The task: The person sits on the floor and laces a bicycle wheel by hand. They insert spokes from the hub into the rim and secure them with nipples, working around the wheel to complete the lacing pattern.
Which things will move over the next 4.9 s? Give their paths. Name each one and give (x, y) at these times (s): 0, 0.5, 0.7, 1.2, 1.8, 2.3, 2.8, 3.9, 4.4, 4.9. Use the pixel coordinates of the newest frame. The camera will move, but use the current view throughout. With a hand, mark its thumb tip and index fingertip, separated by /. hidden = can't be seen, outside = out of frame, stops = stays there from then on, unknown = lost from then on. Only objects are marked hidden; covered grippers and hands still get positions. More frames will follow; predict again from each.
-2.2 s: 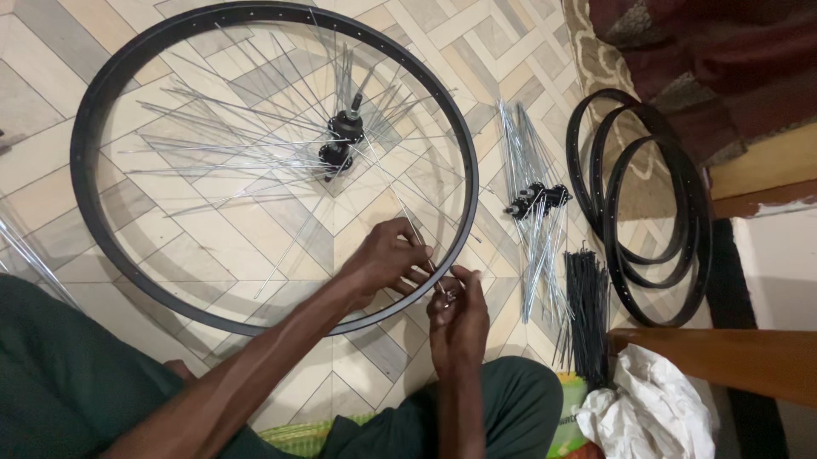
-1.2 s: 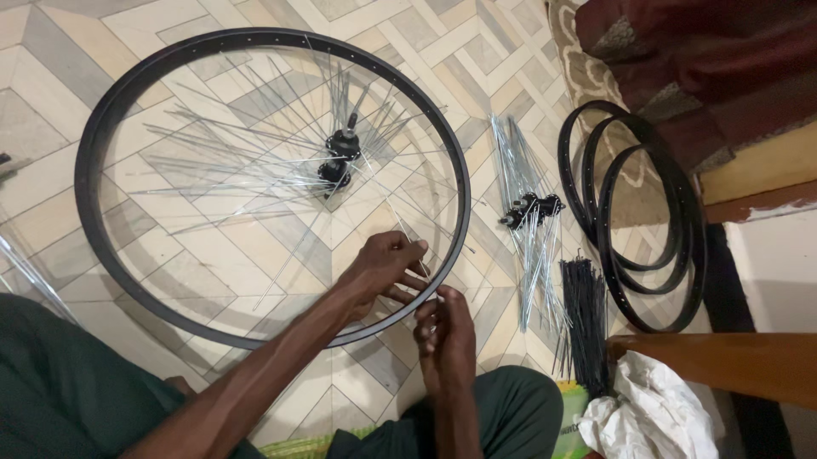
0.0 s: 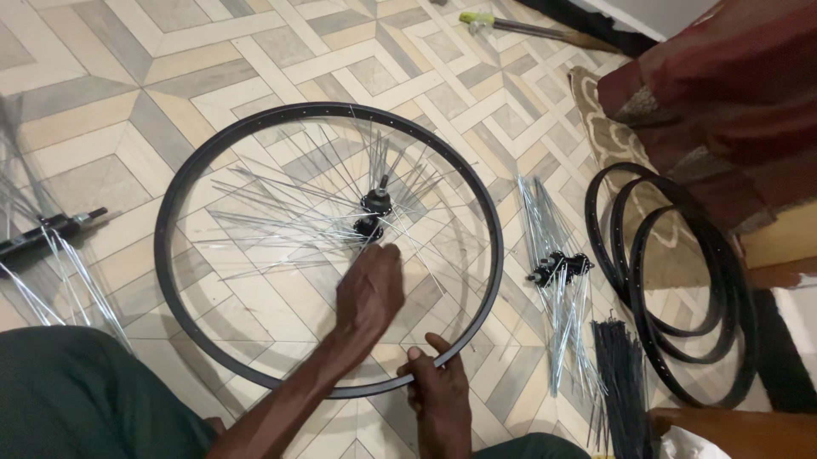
black bicycle wheel with hub and silver spokes: (371, 213) (359, 218) (360, 217) (364, 221) (361, 230) (380, 228) (389, 237) (388, 235) (378, 240) (371, 241)
left hand: (394, 261)/(391, 267) (344, 248)/(338, 241) (332, 257)/(326, 261) (338, 254)/(341, 253) (409, 296)/(359, 273) (368, 266)/(381, 251) (357, 240)/(371, 223) (393, 270)/(394, 275) (374, 300)/(390, 269) (434, 299)/(402, 278)
right hand: (414, 348)/(426, 339) (406, 339)/(418, 329) (413, 340)/(423, 328) (443, 333)/(440, 331) (463, 328)/(462, 322) (473, 338)/(476, 324) (475, 350)/(478, 329) (476, 343)/(477, 325) (475, 343)/(476, 324) (493, 344)/(481, 321)

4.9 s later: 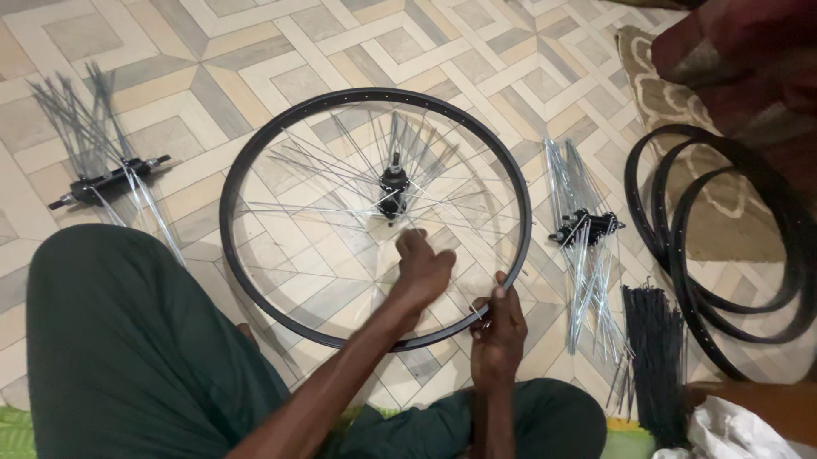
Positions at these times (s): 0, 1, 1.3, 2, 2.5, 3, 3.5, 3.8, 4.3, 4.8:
left hand: (449, 249)/(422, 231) (483, 265)/(479, 274) (491, 258)/(483, 268) (488, 256)/(481, 271) (486, 255)/(483, 276) (472, 253)/(471, 269) (473, 258)/(471, 276) stops
right hand: (501, 290)/(495, 273) (511, 314)/(507, 300) (501, 322)/(502, 306) (499, 312)/(496, 306) (497, 300)/(493, 297) (504, 304)/(506, 297) (501, 300)/(503, 292) (501, 289)/(495, 287) (503, 300)/(503, 295) (515, 290)/(496, 291)

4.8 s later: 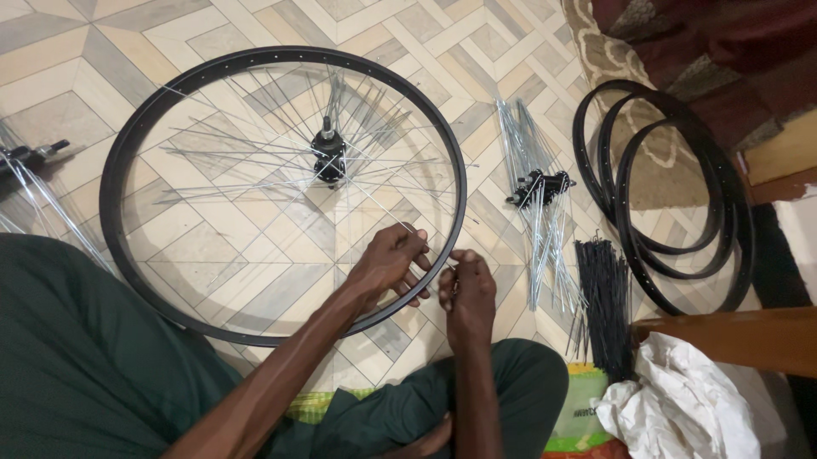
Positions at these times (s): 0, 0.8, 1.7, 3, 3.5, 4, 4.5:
right hand: (469, 255)/(450, 257) (456, 270)/(464, 262) (459, 258)/(455, 254) (424, 300)/(426, 296) (458, 280)/(456, 275) (451, 270)/(452, 263) (461, 259)/(445, 263)

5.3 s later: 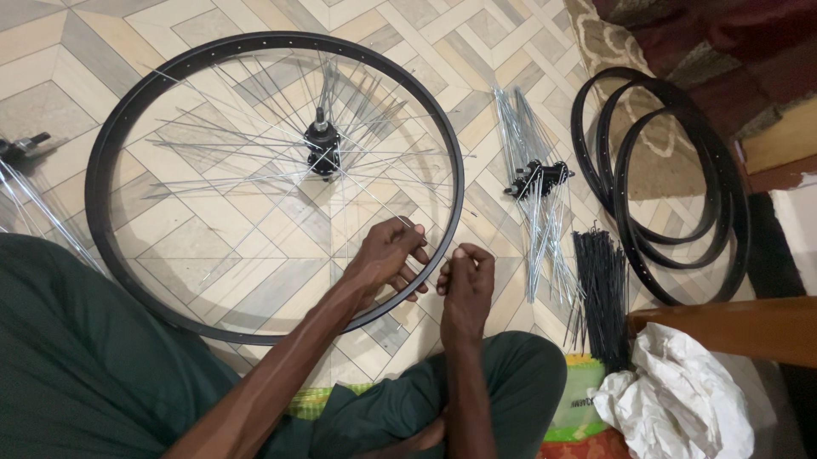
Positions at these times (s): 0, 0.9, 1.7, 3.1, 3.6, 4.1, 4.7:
left hand: (421, 227)/(422, 244) (423, 228)/(425, 248) (421, 225)/(423, 248) (397, 265)/(394, 274) stops
right hand: (461, 255)/(459, 250) (466, 253)/(459, 250) (457, 251)/(442, 269) (464, 255)/(447, 275) (448, 273)/(448, 274) (459, 278)/(455, 267) (465, 263)/(453, 270)

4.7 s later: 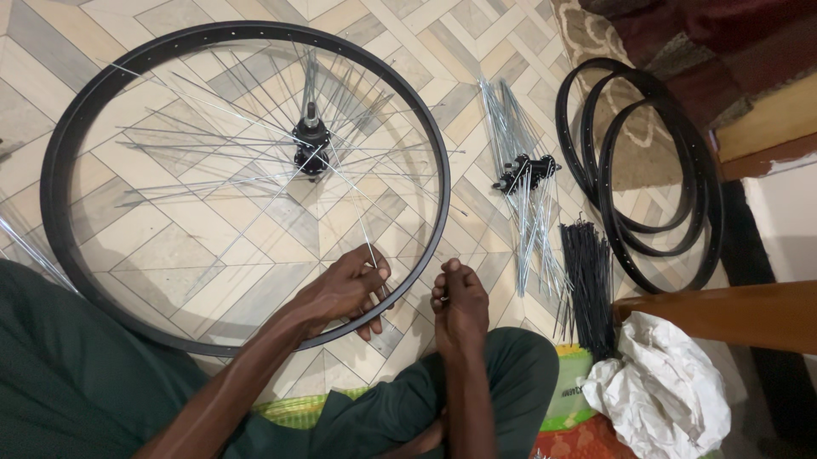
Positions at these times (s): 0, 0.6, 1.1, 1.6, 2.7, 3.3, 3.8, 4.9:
left hand: (387, 268)/(385, 277) (387, 267)/(385, 278) (385, 267)/(385, 276) (386, 268)/(385, 276) (419, 236)/(413, 241) (419, 237)/(412, 251) (428, 243)/(423, 248) (418, 238)/(409, 237)
right hand: (456, 261)/(444, 268) (443, 266)/(442, 257) (460, 255)/(442, 255) (449, 255)/(446, 248) (455, 266)/(451, 254) (456, 265)/(452, 255) (454, 267)/(452, 259) (437, 273)/(435, 269)

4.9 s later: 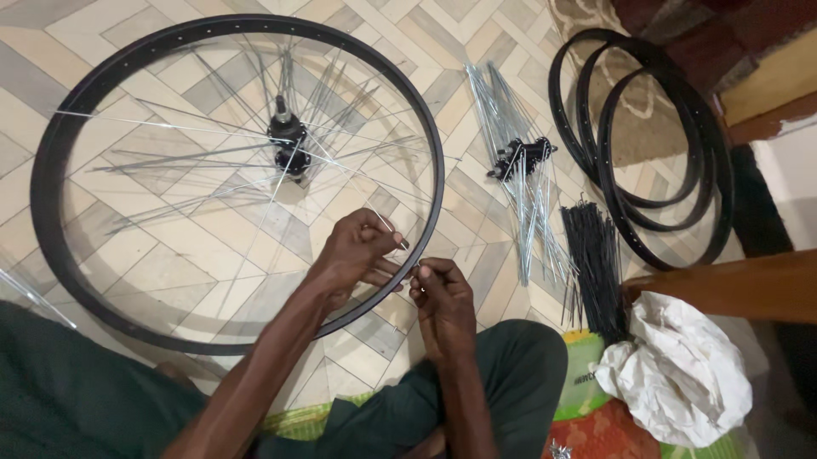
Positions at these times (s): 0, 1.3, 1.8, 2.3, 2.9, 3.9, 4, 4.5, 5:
left hand: (401, 234)/(392, 234) (391, 220)/(390, 237) (388, 219)/(390, 235) (387, 228)/(385, 224) (225, 161)/(226, 142) (391, 246)/(395, 262) (398, 236)/(401, 252) (408, 224)/(410, 231) (413, 226)/(405, 233)
right hand: (425, 268)/(423, 265) (430, 255)/(418, 260) (427, 263)/(423, 250) (399, 259)/(394, 252) (403, 261)/(403, 255) (430, 243)/(421, 235) (458, 235)/(444, 235) (443, 287)/(439, 271) (435, 286)/(432, 275)

